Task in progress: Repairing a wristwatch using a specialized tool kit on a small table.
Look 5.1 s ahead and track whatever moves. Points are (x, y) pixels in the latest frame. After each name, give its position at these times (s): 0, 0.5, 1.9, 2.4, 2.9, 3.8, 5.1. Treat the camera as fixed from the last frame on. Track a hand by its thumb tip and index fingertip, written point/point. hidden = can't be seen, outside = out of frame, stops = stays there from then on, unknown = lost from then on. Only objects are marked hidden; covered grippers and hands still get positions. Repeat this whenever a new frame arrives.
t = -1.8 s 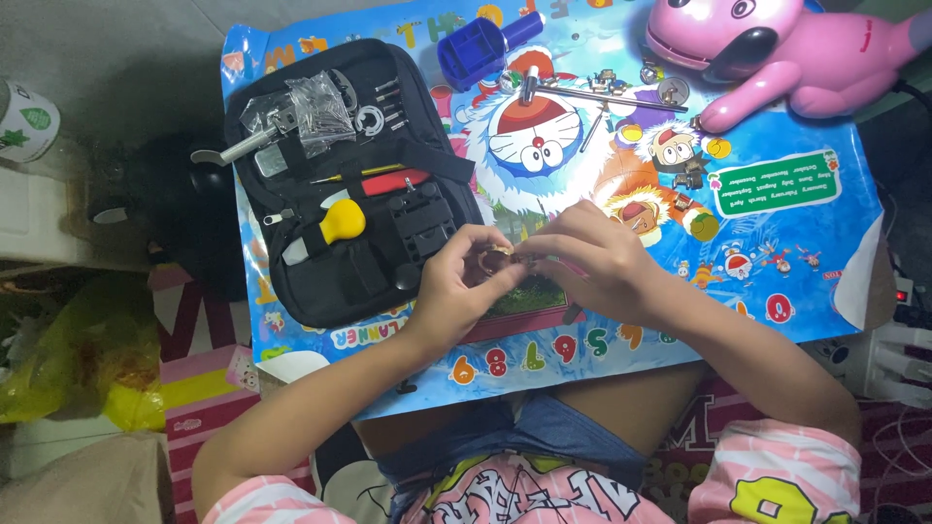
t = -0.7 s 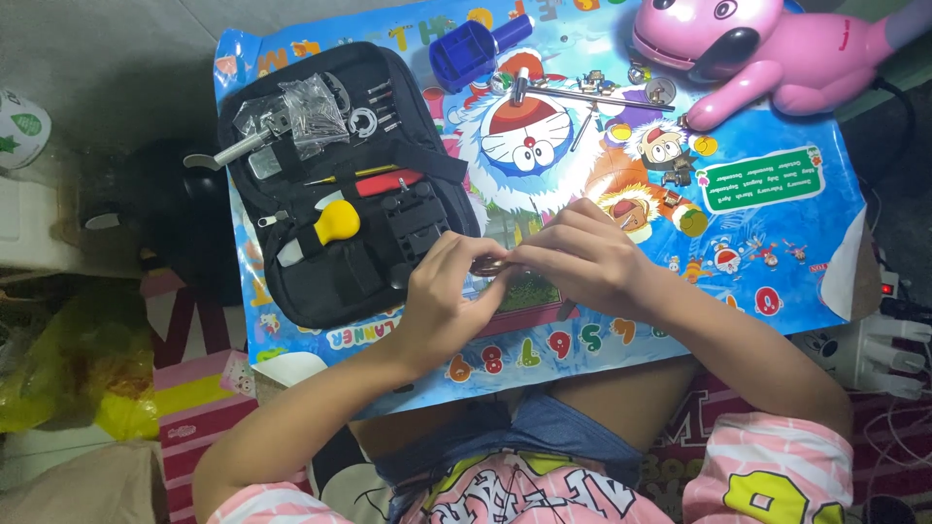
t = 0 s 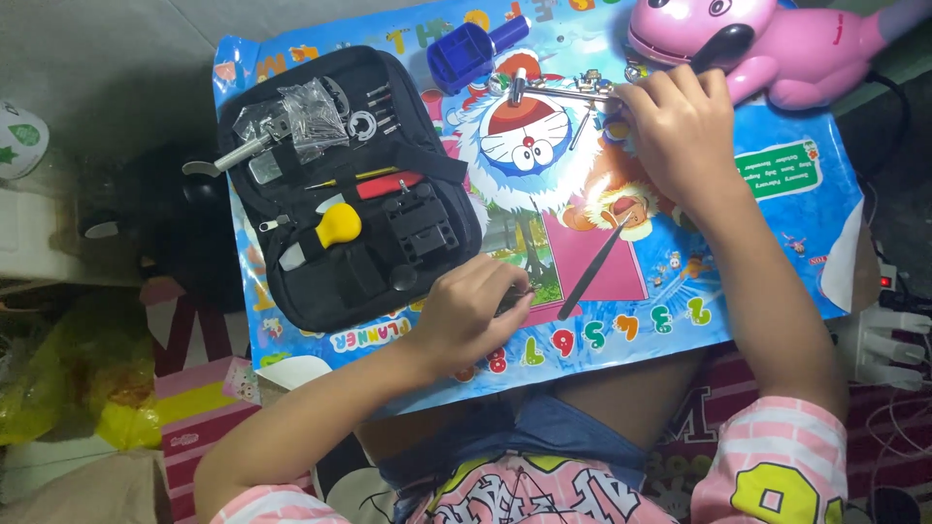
small metal hammer: (578, 95) (579, 105) (573, 317) (567, 317) (610, 274) (598, 29) (598, 62)
left hand: (525, 297)/(523, 288) (522, 293)/(515, 277) (520, 301)/(513, 281) (523, 294)/(512, 279) (529, 297)/(509, 282) (524, 291)/(503, 269) (525, 291)/(508, 269)
right hand: (629, 105)/(622, 82) (637, 124)/(633, 107) (618, 352)/(617, 342) (610, 360)/(605, 342) (637, 307)/(639, 299) (642, 69)/(647, 60) (653, 72)/(654, 61)

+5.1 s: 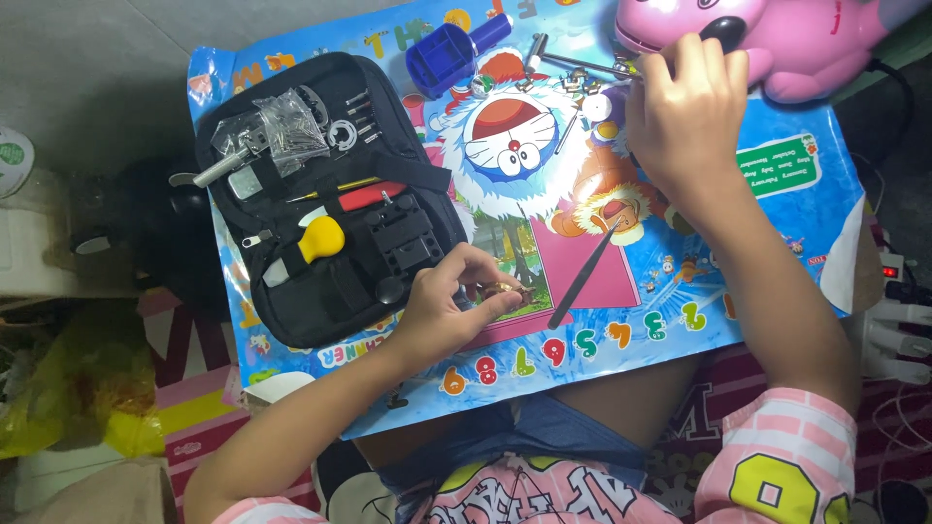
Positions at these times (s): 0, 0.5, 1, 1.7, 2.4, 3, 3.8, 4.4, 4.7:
gold metal wristwatch: (499, 293) (496, 277) (494, 270) (507, 265) (496, 283) (504, 270) (501, 267) (509, 270) (505, 262)
small metal hammer: (588, 65) (608, 67) stops
left hand: (518, 304)/(499, 282) (510, 280)/(489, 266) (510, 278)/(487, 262) (509, 277)/(484, 258) (514, 293)/(504, 285) (511, 284)/(504, 269) (503, 277)/(503, 241) (514, 278)/(514, 235) (514, 275)/(511, 235)
right hand: (646, 74)/(646, 62) (518, 279)/(530, 256) (520, 274)/(529, 264) (530, 244)/(541, 248) (509, 274)/(520, 274) (589, 141)/(600, 149) (675, 164)/(644, 151) (594, 180)/(596, 171) (594, 183)/(601, 175)

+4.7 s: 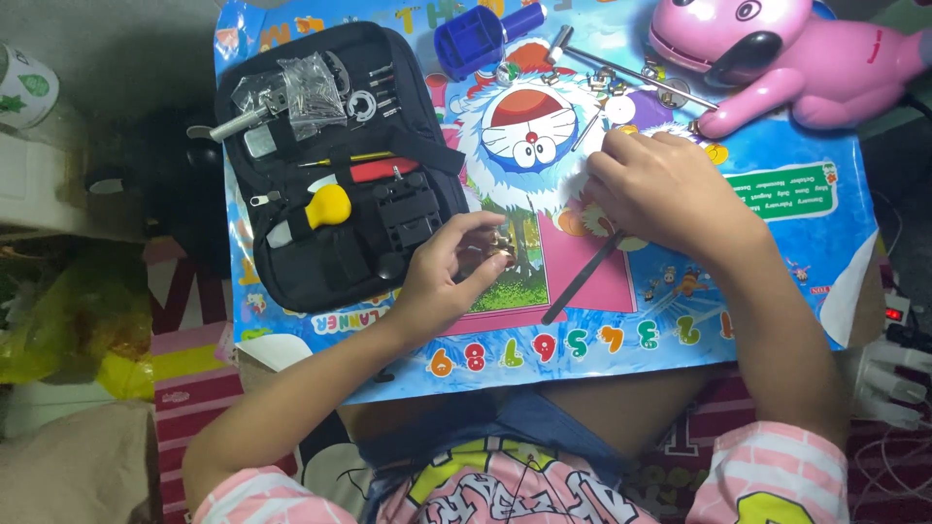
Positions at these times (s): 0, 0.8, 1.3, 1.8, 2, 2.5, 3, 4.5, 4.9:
left hand: (504, 261)/(505, 220) (495, 255)/(488, 228) (494, 254)/(482, 235) (492, 252)/(494, 222) (495, 254)/(496, 224) (500, 252)/(498, 230) stops
right hand: (596, 180)/(604, 172) (734, 76)/(733, 70) (721, 125)/(729, 107) (723, 116)/(713, 109) (711, 120)/(698, 84) (697, 114)/(687, 99) (693, 112)/(692, 109) (690, 119)/(695, 121) (686, 117)/(693, 113)

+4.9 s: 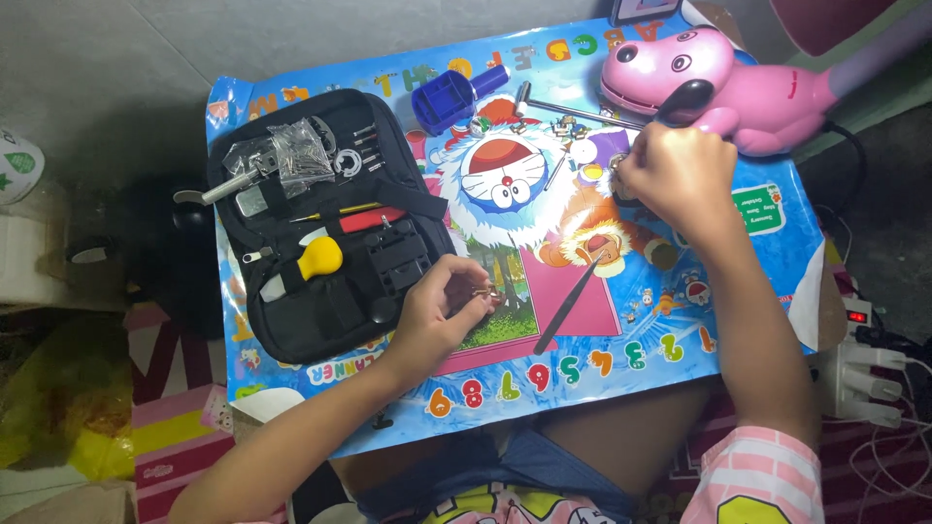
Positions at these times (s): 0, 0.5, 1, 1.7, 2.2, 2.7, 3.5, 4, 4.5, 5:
left hand: (489, 301)/(488, 280) (489, 302)/(487, 281) (485, 305)/(487, 281) (491, 298)/(492, 285) (488, 302)/(489, 291) (491, 306)/(492, 295) stops
right hand: (642, 162)/(647, 158) (651, 166)/(642, 152) (638, 166)/(641, 151) (644, 174)/(646, 177) (644, 176)/(649, 177) (644, 180)/(650, 186) (523, 247)/(539, 247) (530, 245)/(533, 245) (549, 243)/(544, 239) (542, 250)/(535, 239)

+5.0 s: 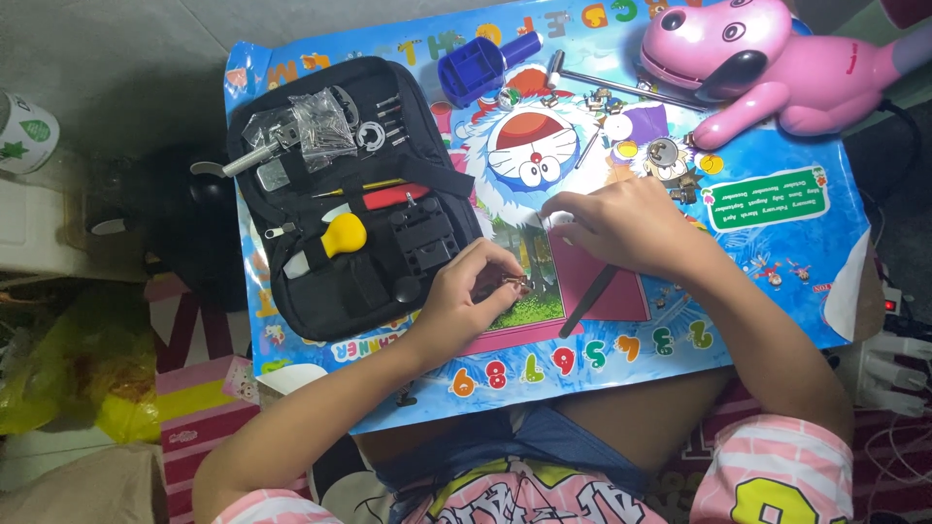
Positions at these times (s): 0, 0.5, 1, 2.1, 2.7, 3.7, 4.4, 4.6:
gold metal wristwatch: (513, 284) (512, 286) (517, 298) (517, 288) (516, 303) stops
left hand: (516, 285)/(519, 275) (517, 288)/(521, 277) (529, 299)/(535, 286) (521, 287)/(530, 261) (506, 276)/(514, 281) (502, 273)/(512, 277) stops
right hand: (566, 224)/(559, 212) (570, 223)/(567, 206) (569, 223)/(565, 211) (544, 282)/(547, 280) (535, 280)/(529, 282) (534, 274)/(520, 279) (532, 270)/(520, 273) (529, 269)/(520, 269)

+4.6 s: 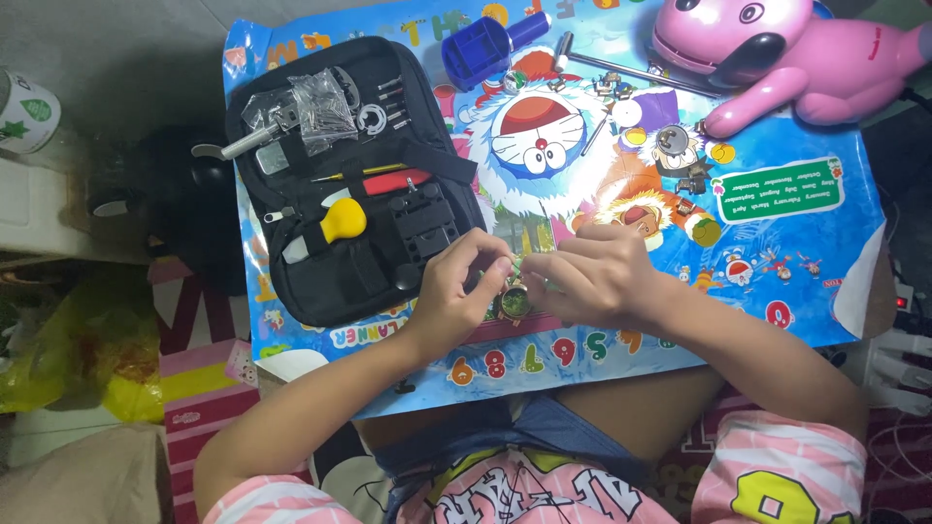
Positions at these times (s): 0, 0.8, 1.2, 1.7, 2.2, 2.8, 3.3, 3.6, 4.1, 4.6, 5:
left hand: (504, 261)/(513, 263) (506, 261)/(517, 267) (513, 267)/(521, 272) (528, 293)/(531, 294) (509, 274)/(513, 259) (527, 278)/(537, 271) stops
right hand: (533, 261)/(525, 261) (532, 266)/(524, 260) (536, 275)/(532, 271) (534, 298)/(532, 305) (536, 277)/(520, 285) (538, 263)/(529, 255) (538, 256)/(535, 264) (537, 260)/(539, 267) (541, 261)/(543, 266) stops

